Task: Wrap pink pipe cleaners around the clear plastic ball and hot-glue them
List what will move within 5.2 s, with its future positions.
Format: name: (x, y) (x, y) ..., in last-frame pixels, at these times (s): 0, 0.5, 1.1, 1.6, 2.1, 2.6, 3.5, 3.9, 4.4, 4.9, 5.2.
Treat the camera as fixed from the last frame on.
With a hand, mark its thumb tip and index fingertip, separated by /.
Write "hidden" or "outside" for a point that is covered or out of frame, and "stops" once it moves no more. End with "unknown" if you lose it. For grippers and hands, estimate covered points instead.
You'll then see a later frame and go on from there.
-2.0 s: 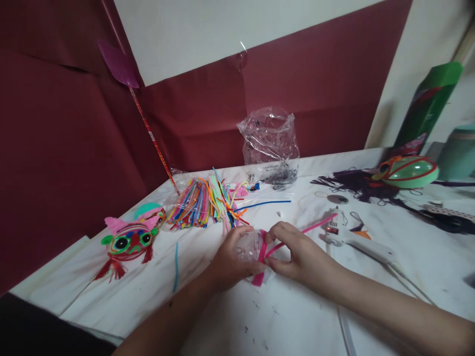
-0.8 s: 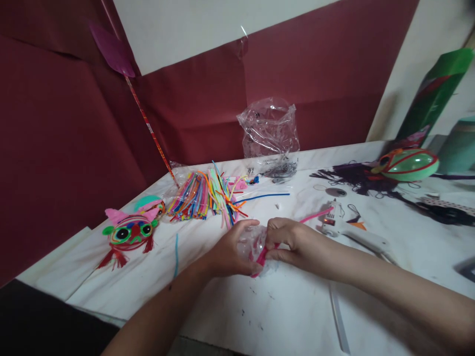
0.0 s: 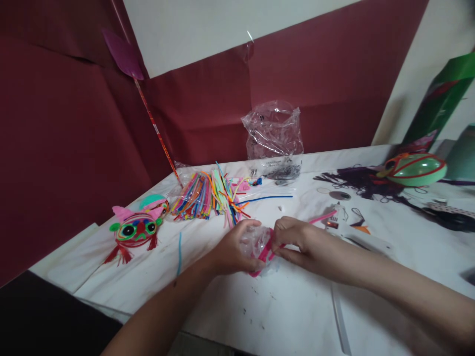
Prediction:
pink pipe cleaner: (305, 223) (300, 226) (305, 230) (305, 231) (303, 227) (296, 229) (305, 228) (303, 228) (302, 225) stops
left hand: (267, 270)/(261, 227) (267, 271)/(261, 228) (267, 273)/(261, 228) (266, 272)/(260, 228) (261, 262)/(251, 224) (262, 263)/(253, 224) (266, 269)/(257, 227) (267, 266)/(257, 228) (263, 262)/(254, 226) (264, 265)/(253, 222) (266, 264)/(249, 216)
right hand: (276, 247)/(278, 260) (270, 249)/(274, 260) (268, 255)/(275, 259) (271, 242)/(271, 243) (274, 239)/(281, 251) (270, 244)/(272, 246) (268, 248)/(274, 259) (266, 250)/(271, 260) (272, 244)/(272, 250) (275, 244)/(273, 244) (274, 244)/(274, 243)

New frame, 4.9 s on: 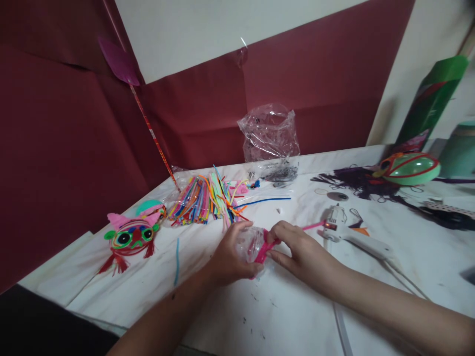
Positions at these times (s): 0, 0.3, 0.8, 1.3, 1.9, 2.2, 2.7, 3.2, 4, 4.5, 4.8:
pink pipe cleaner: (298, 229) (297, 227) (295, 225) (294, 222) (293, 225) (291, 229) (291, 229) (291, 230) (288, 230) (291, 220) (296, 219)
left hand: (264, 271)/(251, 226) (265, 270)/(247, 221) (266, 266)/(252, 226) (262, 266)/(250, 227) (262, 265)/(250, 226) (262, 265)/(250, 227) (255, 244)/(250, 225) (259, 260)/(251, 224) (262, 266)/(252, 224) (262, 276)/(254, 225) (263, 280)/(258, 230)
right hand: (274, 249)/(272, 249) (273, 249)/(273, 248) (270, 250)/(268, 248) (269, 245)/(268, 245) (270, 244)/(269, 243) (269, 247)/(270, 244) (268, 246)/(270, 243) (268, 246)/(269, 244) (264, 250)/(268, 248) (267, 247)/(270, 246) (268, 248)/(272, 249)

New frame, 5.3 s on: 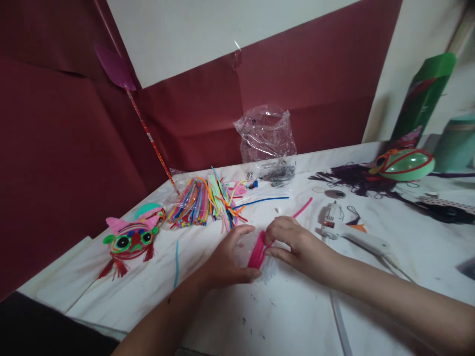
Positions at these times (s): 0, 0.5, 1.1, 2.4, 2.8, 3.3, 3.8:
clear plastic ball with pink band: (253, 252) (255, 254) (252, 253) (254, 254) (254, 254) (253, 249) (258, 240)
pink pipe cleaner: (290, 220) (294, 218) (289, 224) (299, 227) (298, 227) (296, 219) (302, 213)
left hand: (263, 279)/(254, 232) (263, 280)/(254, 232) (263, 276)/(253, 233) (263, 279)/(255, 235) (265, 279)/(256, 235) (261, 264)/(254, 231) (267, 252)/(257, 220)
right hand: (265, 248)/(270, 250) (264, 248)/(269, 250) (264, 251)/(267, 249) (266, 249)/(270, 255) (270, 250)/(267, 258) (264, 246)/(267, 246) (270, 237)/(272, 235)

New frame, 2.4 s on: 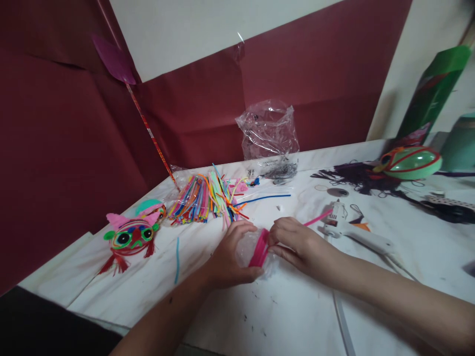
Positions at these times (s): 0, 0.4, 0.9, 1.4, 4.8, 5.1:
clear plastic ball with pink band: (256, 252) (256, 251) (255, 247) (260, 238) hidden hidden
pink pipe cleaner: (303, 225) (302, 225) (299, 217) (306, 211) hidden hidden
smartphone: hidden hidden outside outside (306, 155) (308, 154)
left hand: (266, 277)/(257, 233) (267, 277)/(258, 232) (263, 261)/(256, 228) (270, 249)/(259, 218) unknown
right hand: (268, 246)/(272, 253) (273, 248)/(269, 256) (266, 244)/(269, 243) (272, 235)/(274, 233) (307, 162)/(311, 159) (313, 162)/(317, 159)

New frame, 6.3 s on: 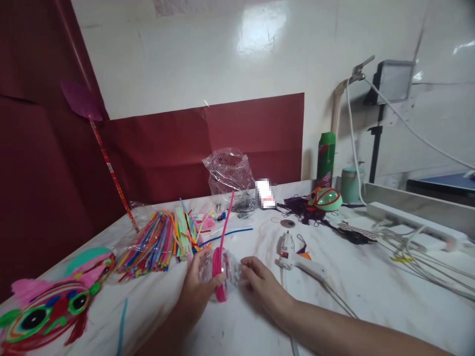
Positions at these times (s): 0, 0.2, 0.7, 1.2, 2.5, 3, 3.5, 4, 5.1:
clear plastic ball with pink band: (220, 272) (219, 277) (225, 283) (226, 285) (227, 286) (226, 284) (226, 282) stops
pink pipe cleaner: (224, 231) (222, 237) (218, 244) (221, 246) (218, 250) (215, 249) (211, 253) (211, 253) (210, 256)
left hand: (220, 274)/(210, 252) (223, 278)/(212, 254) (222, 275)/(216, 259) (226, 277)/(217, 263) (225, 270)/(217, 263) (221, 267)/(215, 262) (219, 262)/(219, 262) (218, 260)/(226, 262) (217, 259)/(228, 259)
right hand: (242, 266)/(240, 268) (239, 267)/(237, 263) (239, 279)/(237, 265) (233, 300)/(235, 263) (234, 297)/(234, 263) (234, 288)/(234, 261) (235, 292)/(235, 260) stops

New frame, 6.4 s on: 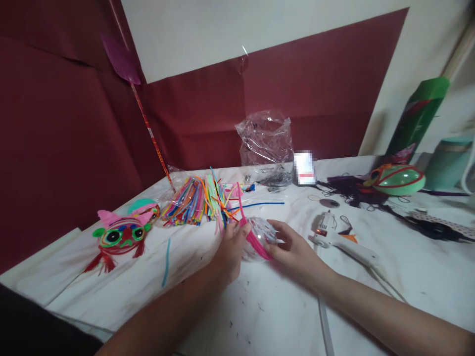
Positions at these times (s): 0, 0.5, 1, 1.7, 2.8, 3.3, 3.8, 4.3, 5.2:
clear plastic ball with pink band: (258, 238) (257, 239) (257, 235) (256, 235) (257, 233) (254, 230) (255, 229) (256, 230) (257, 233)
pink pipe cleaner: (243, 215) (242, 213) (245, 212) (240, 211) (241, 212) (239, 210) (237, 213) (240, 209) (242, 203)
left hand: (251, 221)/(246, 219) (250, 220)/(250, 221) (266, 242)/(250, 218) (257, 229)/(251, 220) (265, 235)/(245, 217) (262, 229)/(244, 215) (264, 234)/(243, 215) (263, 233)/(245, 215) (266, 241)/(244, 216)
right hand: (264, 243)/(264, 224) (266, 245)/(267, 224) (268, 239)/(269, 221) (270, 235)/(268, 221) (269, 241)/(272, 226) (277, 244)/(264, 240) (276, 239)/(269, 236) (273, 232)/(270, 220) (270, 239)/(272, 224)

